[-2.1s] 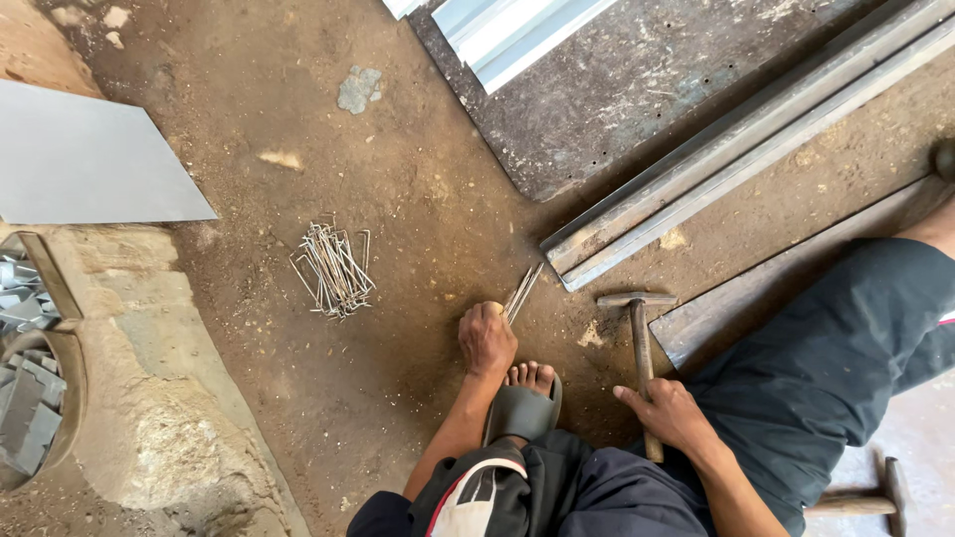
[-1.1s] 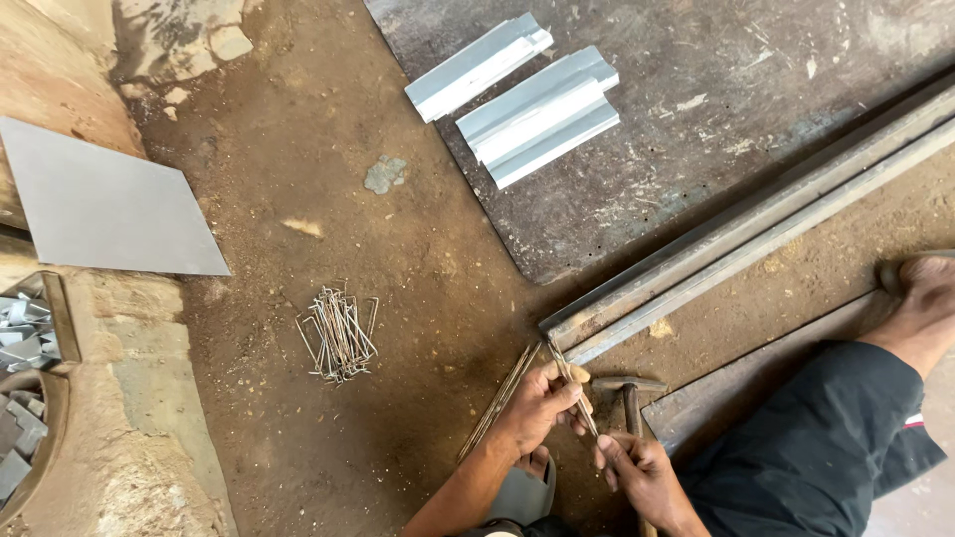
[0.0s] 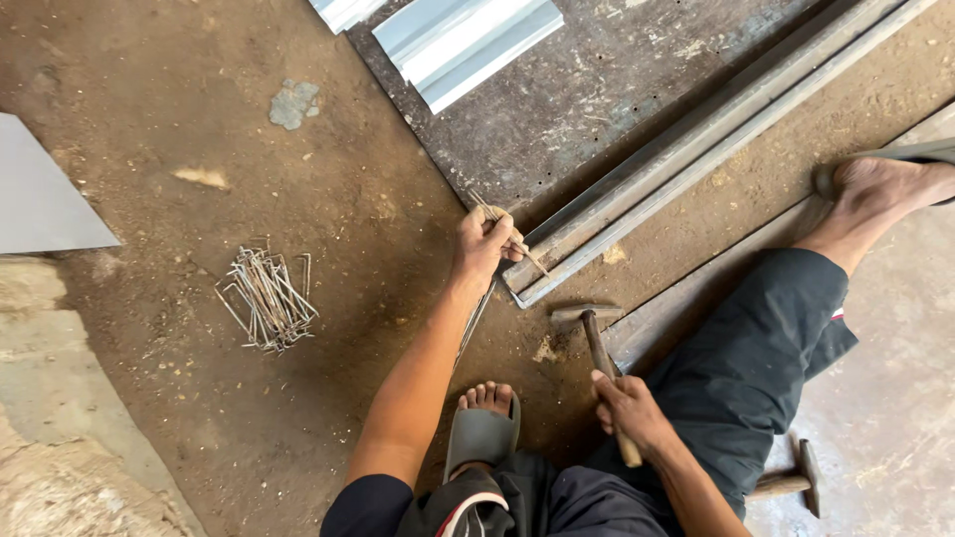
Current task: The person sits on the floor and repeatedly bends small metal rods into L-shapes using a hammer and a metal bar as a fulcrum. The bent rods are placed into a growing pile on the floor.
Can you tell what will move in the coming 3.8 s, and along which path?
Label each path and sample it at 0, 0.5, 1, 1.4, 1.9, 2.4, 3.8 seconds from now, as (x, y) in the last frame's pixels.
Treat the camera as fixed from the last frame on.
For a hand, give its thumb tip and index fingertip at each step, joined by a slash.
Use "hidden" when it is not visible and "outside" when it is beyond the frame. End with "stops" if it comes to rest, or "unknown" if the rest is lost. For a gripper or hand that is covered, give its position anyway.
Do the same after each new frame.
wooden-handled hammer: (603, 364) (590, 323) (614, 324) (621, 335) (596, 288) (599, 292) (641, 412)
small bunch of thin metal rods: (507, 234) (511, 241) (511, 241) (513, 236) (516, 230) (516, 232) (538, 289)
left hand: (506, 216)/(505, 218) (513, 223)/(510, 227) (513, 224)/(508, 230) (517, 220)/(510, 228) (522, 217)/(513, 224) (524, 220)/(513, 226) (541, 272)/(543, 283)
right hand: (592, 374)/(594, 403) (611, 369)/(622, 396) (625, 364)/(622, 374) (621, 364)/(624, 378) (609, 356)/(618, 370) (620, 352)/(625, 358) (598, 328)/(587, 336)

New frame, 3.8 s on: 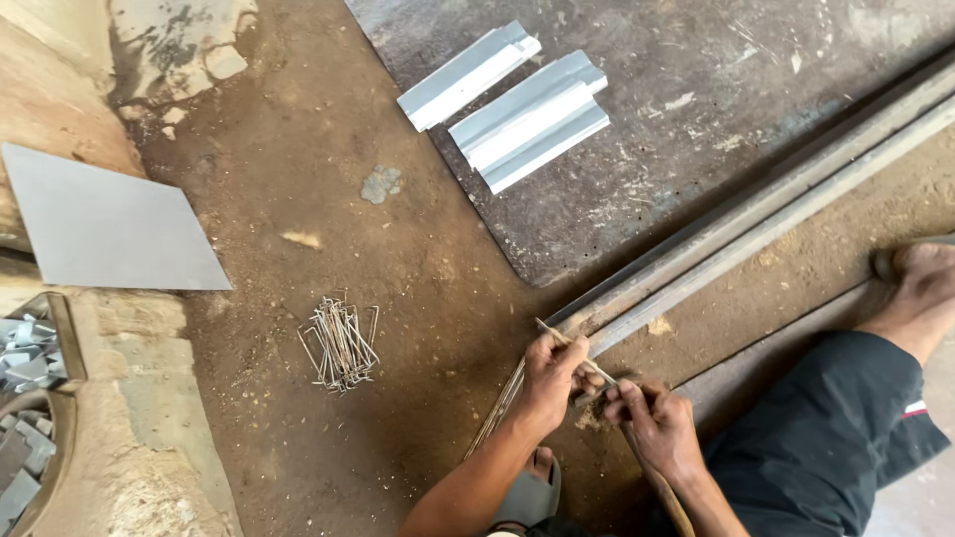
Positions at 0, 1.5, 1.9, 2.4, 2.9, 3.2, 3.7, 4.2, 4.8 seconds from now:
wooden-handled hammer: (651, 462) (651, 462) (606, 416) (590, 349) (569, 327) (573, 323) (593, 338) (596, 319) (609, 332)
small bunch of thin metal rods: (579, 355) (579, 393) (544, 318) (563, 305) stops
left hand: (582, 339)/(583, 349) (581, 374)/(581, 381) (549, 305)/(549, 311) (569, 292)/(568, 298) stops
right hand: (637, 399)/(627, 407) (602, 459)/(596, 441) (626, 447)/(649, 470) (659, 441)/(669, 472) (647, 433)/(659, 453) (646, 428)/(656, 448) (656, 423)/(661, 435) (649, 424)/(658, 442) (652, 426)/(668, 450)

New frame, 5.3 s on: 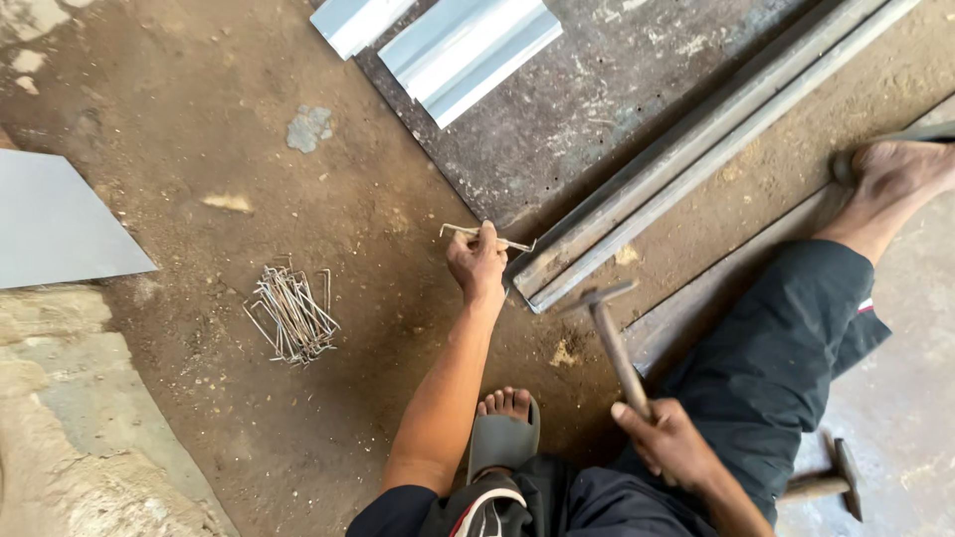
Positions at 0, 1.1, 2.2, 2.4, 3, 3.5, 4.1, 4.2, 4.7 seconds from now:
wooden-handled hammer: (616, 354) (601, 298) (603, 366) (597, 365) (593, 353) stops
small bunch of thin metal rods: (488, 237) (531, 236) (469, 242) (397, 263) hidden hidden hidden hidden hidden
small bunch of thin metal rods: hidden hidden hidden hidden hidden (472, 337) (466, 321) (506, 336) (536, 333)
left hand: (490, 220)/(490, 235) (545, 232)/(535, 232) (469, 223)/(467, 237) (406, 246)/(406, 246) (456, 320)/(427, 301) (477, 336)/(470, 335) (469, 311)/(465, 312) (504, 317)/(500, 320) (540, 328)/(541, 334)
right hand: (612, 392)/(637, 428) (628, 353)/(650, 379) (603, 408)/(628, 437) (597, 398)/(627, 404) (587, 386)/(604, 385) (589, 389)/(619, 402) (585, 370)/(600, 379) (576, 371)/(579, 369) (559, 376)/(556, 380)

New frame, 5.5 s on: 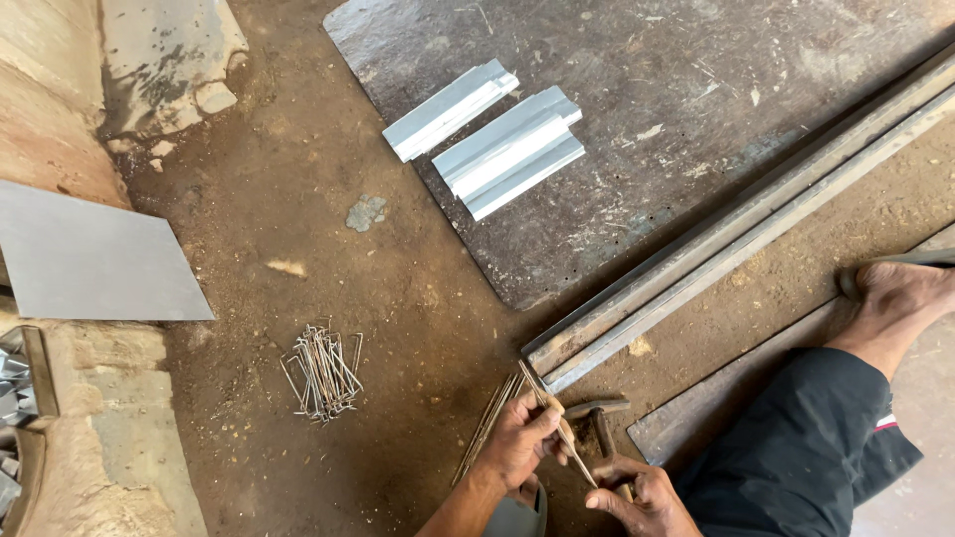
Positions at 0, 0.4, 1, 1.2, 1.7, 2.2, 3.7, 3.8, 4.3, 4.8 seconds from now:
wooden-handled hammer: (606, 443) (606, 443) (638, 419) (623, 400) (630, 398) (599, 385) (609, 378) (628, 395) (614, 468) (599, 452)
small bunch of thin metal rods: (558, 424) (543, 390) (549, 321) (548, 319) (549, 320) (546, 313) (544, 315) (529, 321) (503, 332) (570, 381)
left hand: (558, 412)/(559, 414) (546, 375)/(543, 382) (557, 311)/(548, 311) (555, 310)/(548, 311) (556, 310)/(548, 313) (554, 309)/(547, 311) (556, 316)/(547, 318) (536, 315)/(529, 318) (508, 319)/(502, 325) (556, 383)/(553, 390)
right hand: (595, 503)/(595, 484) (599, 480)/(615, 462) (645, 469)/(663, 507) (649, 462)/(662, 485) (652, 449)/(655, 467) (633, 451)/(644, 468) (640, 454)/(657, 486) (643, 467)/(655, 516) (599, 452)/(616, 441) (621, 411)/(606, 419)

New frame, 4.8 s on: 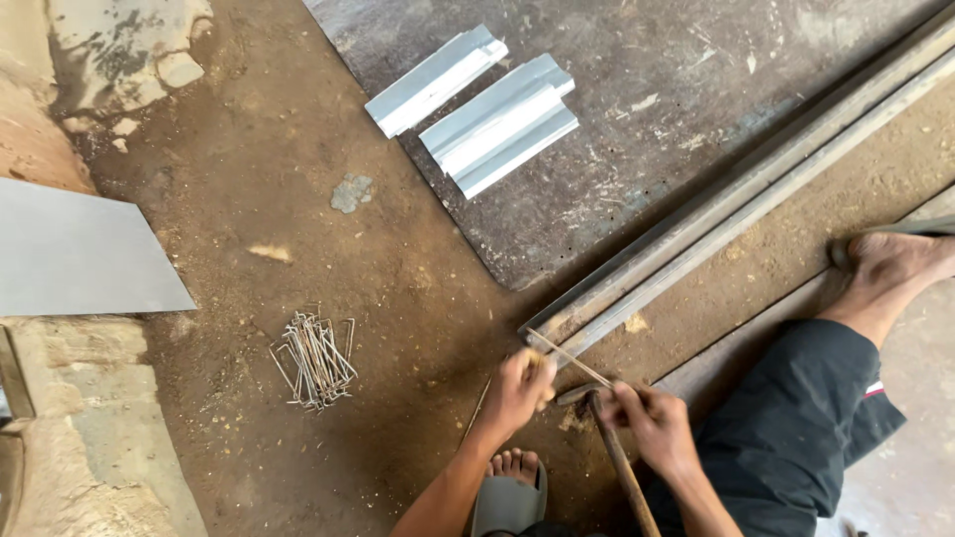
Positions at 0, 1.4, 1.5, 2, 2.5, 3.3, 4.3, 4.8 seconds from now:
wooden-handled hammer: (615, 447) (615, 447) (615, 447) (616, 397) (598, 357) (610, 361) (596, 352) (607, 364)
small bunch of thin metal rods: (569, 358) (570, 400) (550, 363) (540, 305) stops
left hand: (555, 361)/(552, 368) (570, 381)/(570, 386) (557, 349)/(554, 359) (548, 292)/(541, 293) (548, 292)/(542, 294) (552, 293)/(543, 296) stops
right hand: (620, 387)/(605, 394) (586, 478)/(589, 464) (598, 454)/(609, 442) (634, 446)/(643, 463) (647, 429)/(661, 456) (640, 423)/(649, 426) (636, 423)/(651, 435) (641, 425)/(660, 445)

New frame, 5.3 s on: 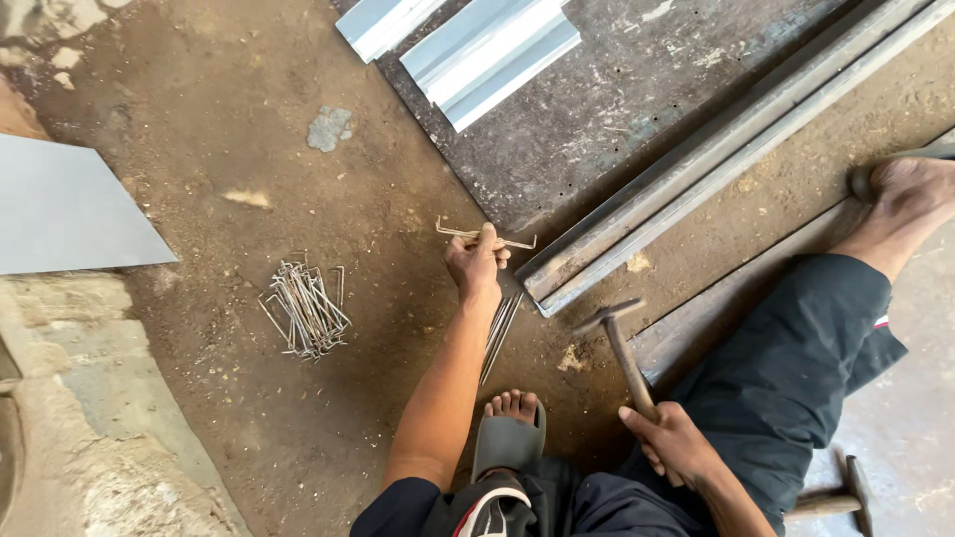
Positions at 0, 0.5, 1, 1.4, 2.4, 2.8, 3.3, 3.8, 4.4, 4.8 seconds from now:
wooden-handled hammer: (627, 365) (616, 366) (616, 368) (617, 366) (615, 360) (615, 360) (615, 360) (622, 371) (624, 310) (614, 302)
small bunch of thin metal rods: (486, 239) (311, 299) hidden hidden hidden hidden hidden hidden hidden hidden
small bunch of thin metal rods: hidden hidden hidden (485, 332) (575, 357) (557, 325) (564, 344) (526, 272) (537, 234) (539, 233)
left hand: (490, 221)/(486, 233) (319, 277)/(312, 278) (500, 336)/(479, 317) (490, 334)/(484, 332) (572, 329)/(574, 331) (563, 320)/(566, 323) (560, 332)/(562, 330) (539, 268)/(536, 273) (550, 229)/(544, 228) (551, 230)/(545, 232)
right hand: (622, 402)/(646, 434) (604, 408)/(630, 429) (606, 409)/(634, 421) (603, 409)/(631, 421) (578, 371)/(568, 393) (594, 372)/(586, 382) (593, 422)/(590, 385) (604, 390)/(625, 369) (647, 373)/(651, 399) (649, 363)/(656, 380)

